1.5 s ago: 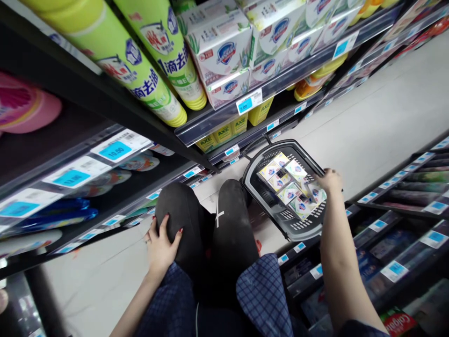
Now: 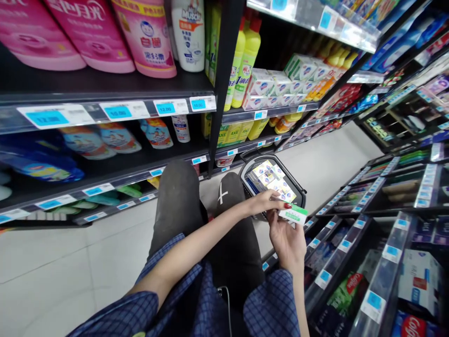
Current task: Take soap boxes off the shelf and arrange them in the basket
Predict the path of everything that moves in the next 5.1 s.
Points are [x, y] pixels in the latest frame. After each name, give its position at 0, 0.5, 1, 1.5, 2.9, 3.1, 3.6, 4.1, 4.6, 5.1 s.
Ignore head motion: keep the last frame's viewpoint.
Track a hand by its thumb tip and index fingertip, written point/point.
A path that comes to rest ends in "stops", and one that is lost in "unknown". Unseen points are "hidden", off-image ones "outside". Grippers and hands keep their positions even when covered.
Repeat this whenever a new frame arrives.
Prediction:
white and green soap box: [293, 215] [279, 205] [242, 188] [241, 184] stops
left hand: [286, 207]/[281, 195] [269, 204]/[281, 206] [237, 174]/[257, 185] [235, 172]/[254, 180] stops
right hand: [296, 208]/[283, 199] [265, 207]/[293, 197] [269, 193]/[281, 184] [269, 192]/[277, 179] [284, 178]/[287, 177] [287, 175]/[287, 174] [269, 176]/[276, 175] [267, 177]/[275, 178] [282, 172]/[282, 176] unknown

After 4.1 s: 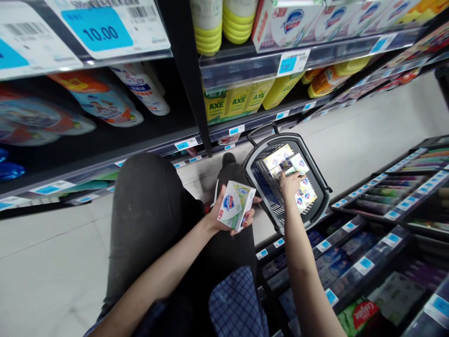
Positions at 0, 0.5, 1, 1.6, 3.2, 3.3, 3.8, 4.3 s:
white and green soap box: [236, 206] [238, 195] [238, 196] [240, 223] [282, 250] [316, 272] [315, 267] [330, 189]
white and green soap box: [305, 198] [305, 198] [305, 198] [299, 200] [295, 194] stops
left hand: [232, 184]/[262, 198] [227, 182]/[257, 198] [230, 183]/[261, 197] [226, 185]/[259, 200] [261, 218]/[270, 210] [261, 213]/[271, 212] [263, 212]/[266, 211] [267, 210]/[268, 209]
right hand: [283, 171]/[293, 172] [305, 164]/[304, 167] unknown

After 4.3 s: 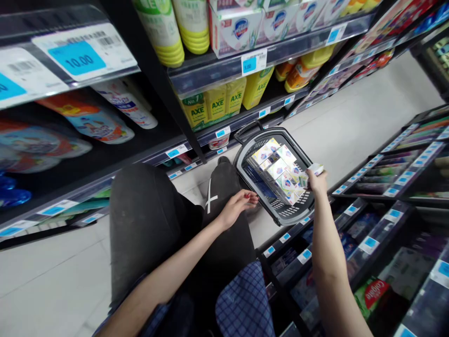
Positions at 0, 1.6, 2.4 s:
white and green soap box: [315, 171] [297, 179] [325, 186]
left hand: [252, 196]/[255, 196] [253, 193]/[255, 194] [254, 184]/[253, 183]
right hand: [307, 171]/[317, 170] [300, 168]/[302, 167] [246, 205]/[243, 200]

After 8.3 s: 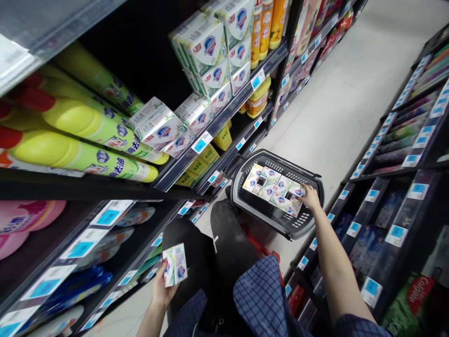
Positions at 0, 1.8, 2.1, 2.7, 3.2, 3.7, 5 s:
white and green soap box: [175, 264] [239, 335] outside [298, 231] [298, 207] [297, 205] [294, 208]
left hand: [171, 264]/[170, 250] outside outside [189, 270]/[175, 257] stops
right hand: [297, 197]/[299, 184] [269, 297]/[246, 268] outside/[230, 307] [295, 225]/[300, 227] [292, 207]/[304, 208] [295, 207]/[302, 208] [205, 59]/[197, 6]

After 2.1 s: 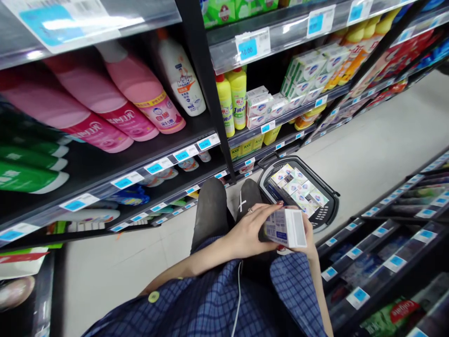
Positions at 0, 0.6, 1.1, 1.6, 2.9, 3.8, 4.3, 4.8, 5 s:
white and green soap box: [286, 227] [312, 221] [314, 208] [313, 208] [311, 200] stops
white and green soap box: hidden hidden hidden hidden hidden [300, 102] [251, 211] [263, 214] [298, 218]
white and green soap box: hidden hidden hidden hidden hidden [300, 87] [240, 199] [237, 208] [224, 201]
left hand: [283, 248]/[284, 204] [219, 214]/[210, 201] stops
right hand: [282, 245]/[283, 211] [310, 217]/[313, 222] [308, 208]/[318, 214] [310, 210]/[315, 214] [309, 77]/[321, 51] [298, 105]/[309, 78] [248, 205]/[245, 206] [267, 210]/[260, 206] [294, 205]/[272, 203]

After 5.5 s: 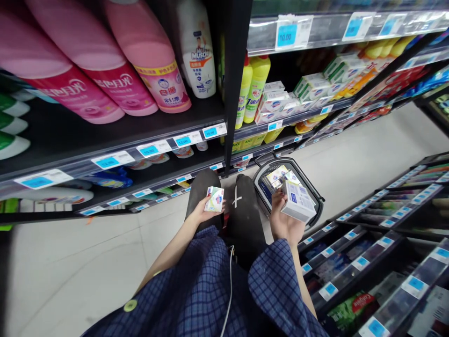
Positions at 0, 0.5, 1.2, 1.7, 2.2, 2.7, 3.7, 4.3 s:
white and green soap box: [298, 201] [290, 201] [296, 191] [277, 178] stops
right hand: [303, 200]/[290, 188] [301, 201]/[285, 190] [289, 195]/[303, 190] [273, 178]/[280, 175] [272, 182]/[279, 177] stops

